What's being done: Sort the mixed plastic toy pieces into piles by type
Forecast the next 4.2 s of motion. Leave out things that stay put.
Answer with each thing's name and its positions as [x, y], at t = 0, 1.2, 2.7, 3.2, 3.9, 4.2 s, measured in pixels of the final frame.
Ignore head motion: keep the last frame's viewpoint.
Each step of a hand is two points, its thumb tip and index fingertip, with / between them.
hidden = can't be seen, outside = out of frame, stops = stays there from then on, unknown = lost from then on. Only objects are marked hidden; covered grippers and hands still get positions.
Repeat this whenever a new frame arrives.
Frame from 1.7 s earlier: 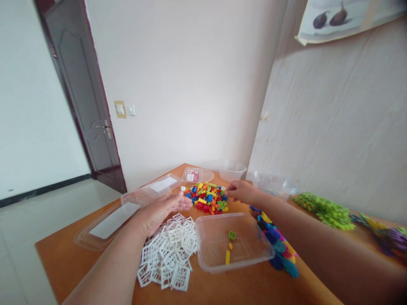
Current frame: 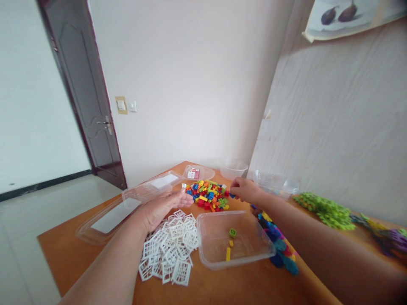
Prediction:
blue square brick: [233, 195] [254, 254] stops
lime green square brick: hidden hidden [238, 204] [247, 240] stops
small yellow brick: hidden hidden hidden hidden [239, 216] [214, 255]
right hand: [231, 192]/[231, 192] [228, 193]/[232, 197] [239, 205]/[239, 206] [231, 211]/[227, 205] [238, 204]/[239, 206] [220, 199]/[217, 194]

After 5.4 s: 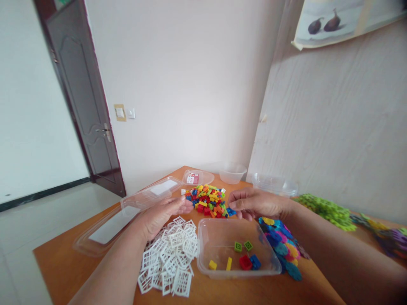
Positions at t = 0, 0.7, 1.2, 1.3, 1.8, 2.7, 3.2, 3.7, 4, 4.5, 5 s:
blue square brick: [231, 211] [236, 255] stops
orange square brick: hidden hidden [226, 196] [231, 209] [221, 264] stops
orange square brick: hidden hidden hidden hidden hidden [232, 246] [215, 243] stops
long lime green brick: hidden hidden hidden hidden hidden hidden hidden hidden [233, 202] [225, 250] [225, 250]
right hand: [232, 208]/[232, 211] [220, 213]/[221, 208] [225, 198]/[225, 202] [227, 198]/[226, 204] [225, 212]/[220, 211] [231, 202]/[233, 203] [235, 218]/[228, 213] [240, 216]/[237, 213] [240, 207]/[236, 205] [228, 205]/[229, 202] [228, 200]/[233, 205]

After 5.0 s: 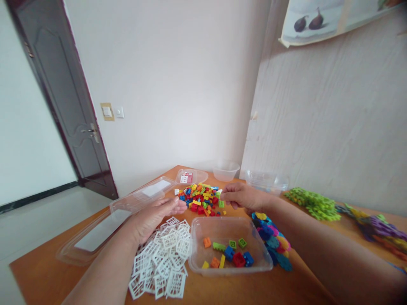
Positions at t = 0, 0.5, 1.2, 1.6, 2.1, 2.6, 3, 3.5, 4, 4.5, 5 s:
lime green square brick: [221, 203] [221, 203] [226, 218] [205, 254] stops
red square brick: hidden hidden hidden hidden [221, 201] [220, 220] [221, 241] stops
lime green square brick: hidden hidden hidden hidden hidden hidden hidden [223, 198] [230, 263] stops
long white brick: hidden hidden hidden hidden hidden hidden hidden [218, 192] [218, 192] [220, 193] [228, 206]
right hand: [221, 198]/[226, 202] [222, 205]/[222, 200] [226, 195]/[227, 201] [221, 204]/[219, 200] [224, 208]/[220, 206] [224, 198]/[223, 197] [222, 198]/[218, 194] [224, 200]/[223, 198] [227, 195]/[226, 196] [221, 196]/[222, 195] [229, 208]/[228, 206]

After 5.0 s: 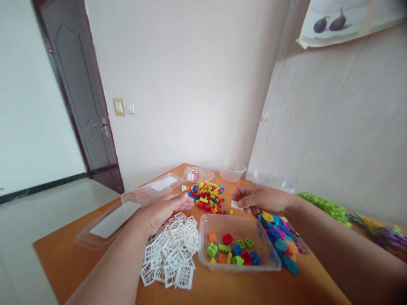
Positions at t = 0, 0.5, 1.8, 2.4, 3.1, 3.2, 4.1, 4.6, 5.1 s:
clear rectangular plastic container: [238, 242] [238, 242] [238, 242] [238, 242] [238, 242] [238, 242] [241, 244] [255, 247] [230, 215]
pile of small snowflake discs: [282, 237] [282, 237] [282, 237] [282, 237] [282, 237] [282, 237] [282, 237] [282, 237] [290, 223]
long white brick: [237, 205] [247, 247] stops
left hand: [187, 195]/[193, 201] [188, 194]/[193, 202] [188, 194]/[193, 202] [190, 195]/[194, 202] [189, 195]/[192, 199] [187, 191]/[189, 194] [221, 217]/[220, 213] [228, 224]/[228, 219] [206, 208]/[203, 202]
right hand: [238, 207]/[236, 205] [222, 197]/[218, 191] [231, 199]/[231, 202] [227, 194]/[231, 198] outside outside outside outside [288, 268]/[273, 250]

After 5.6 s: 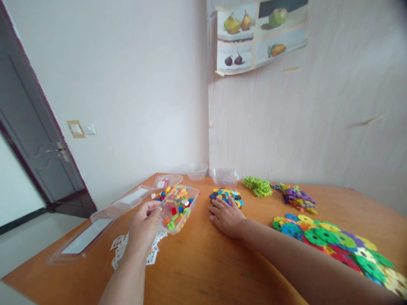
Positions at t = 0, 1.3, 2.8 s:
clear rectangular plastic container: [179, 208] [180, 213] [247, 247]
pile of small snowflake discs: [226, 198] [231, 195] [217, 198]
left hand: [161, 208]/[160, 204] [162, 209]/[163, 206] [175, 228]/[173, 226]
right hand: [211, 217]/[208, 209] [211, 203]/[209, 201] unknown

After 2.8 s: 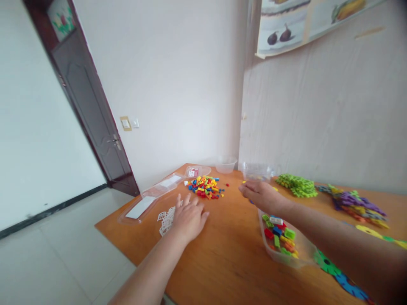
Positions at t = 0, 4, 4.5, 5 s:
pile of colorful building bricks: [205, 187] [230, 238] [228, 234] [228, 233]

